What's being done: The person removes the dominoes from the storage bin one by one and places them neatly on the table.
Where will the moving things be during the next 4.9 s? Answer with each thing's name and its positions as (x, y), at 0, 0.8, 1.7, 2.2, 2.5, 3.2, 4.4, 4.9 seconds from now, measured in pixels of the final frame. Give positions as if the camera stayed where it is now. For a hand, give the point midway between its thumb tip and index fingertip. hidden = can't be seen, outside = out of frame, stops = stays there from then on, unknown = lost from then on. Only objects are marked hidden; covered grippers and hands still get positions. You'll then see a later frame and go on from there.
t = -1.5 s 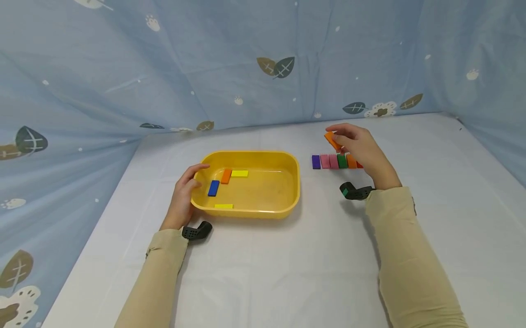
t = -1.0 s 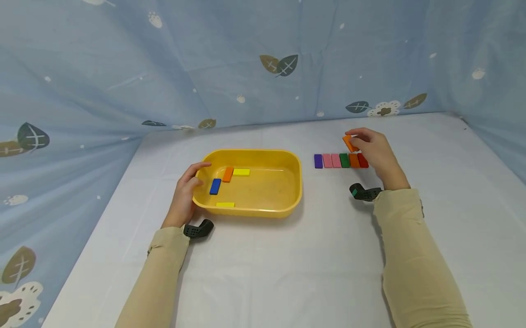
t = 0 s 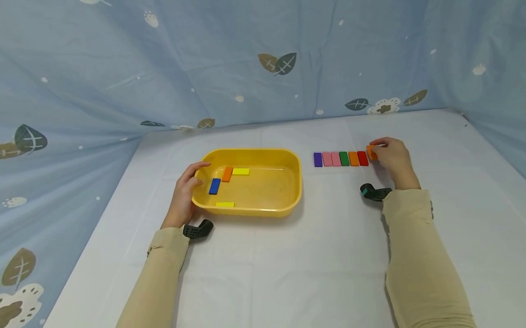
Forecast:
right hand: (374, 145) (374, 150) (374, 152) (373, 151) (374, 144) (324, 127) (221, 186) (206, 196)

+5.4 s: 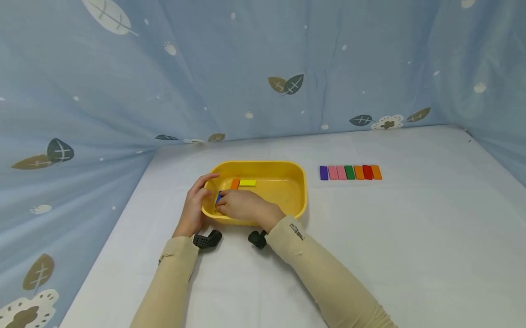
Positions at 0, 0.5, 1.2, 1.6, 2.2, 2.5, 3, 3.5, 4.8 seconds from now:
yellow domino: hidden hidden hidden hidden hidden hidden (342, 162) (383, 161) (399, 170)
right hand: (215, 212) (218, 213) (218, 217) (218, 217) (211, 206) (242, 193) (334, 152) (380, 148) (404, 163)

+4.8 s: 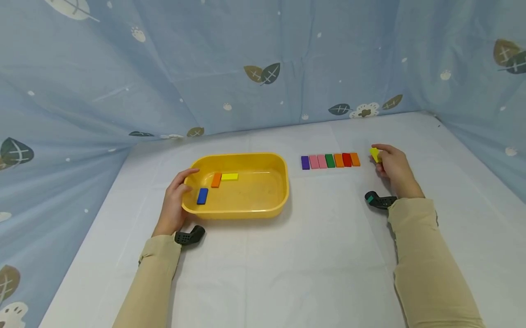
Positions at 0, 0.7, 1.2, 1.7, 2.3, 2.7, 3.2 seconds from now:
yellow domino: (376, 155) (369, 156) (367, 158) stops
right hand: (380, 148) (372, 152) (373, 154) (370, 154) (369, 155) (368, 155) (372, 149)

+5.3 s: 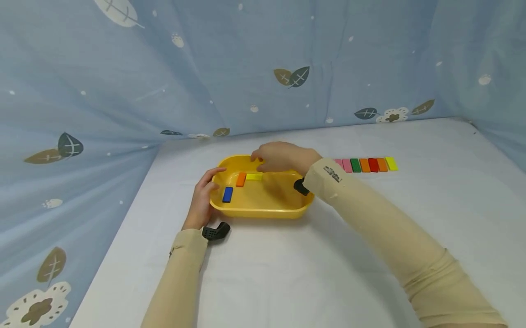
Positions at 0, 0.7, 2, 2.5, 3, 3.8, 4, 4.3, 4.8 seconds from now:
yellow domino: (255, 177) (249, 177) (244, 171) (282, 162) (330, 163) (380, 138) (386, 138) (395, 141) (406, 147)
right hand: (253, 168) (247, 181) (246, 177) (283, 167) (331, 168) (381, 135) (387, 135) (394, 139) (406, 146)

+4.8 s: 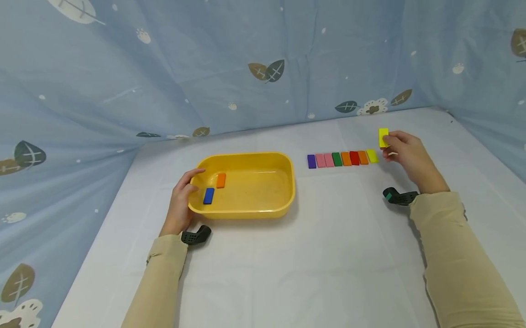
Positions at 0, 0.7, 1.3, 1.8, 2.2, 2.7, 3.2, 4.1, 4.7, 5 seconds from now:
yellow domino: (384, 138) (383, 151) (382, 155) stops
right hand: (385, 137) (388, 148) (386, 152) (385, 153) (386, 150) (387, 139) (363, 133) (300, 159) (253, 181) (229, 189)

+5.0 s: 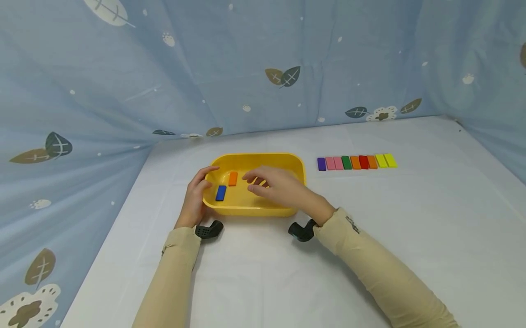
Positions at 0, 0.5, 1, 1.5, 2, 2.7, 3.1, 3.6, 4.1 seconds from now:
right hand: (244, 186) (221, 191) (213, 198) (212, 206) (213, 202) (214, 203) (219, 204) (222, 205) (221, 196)

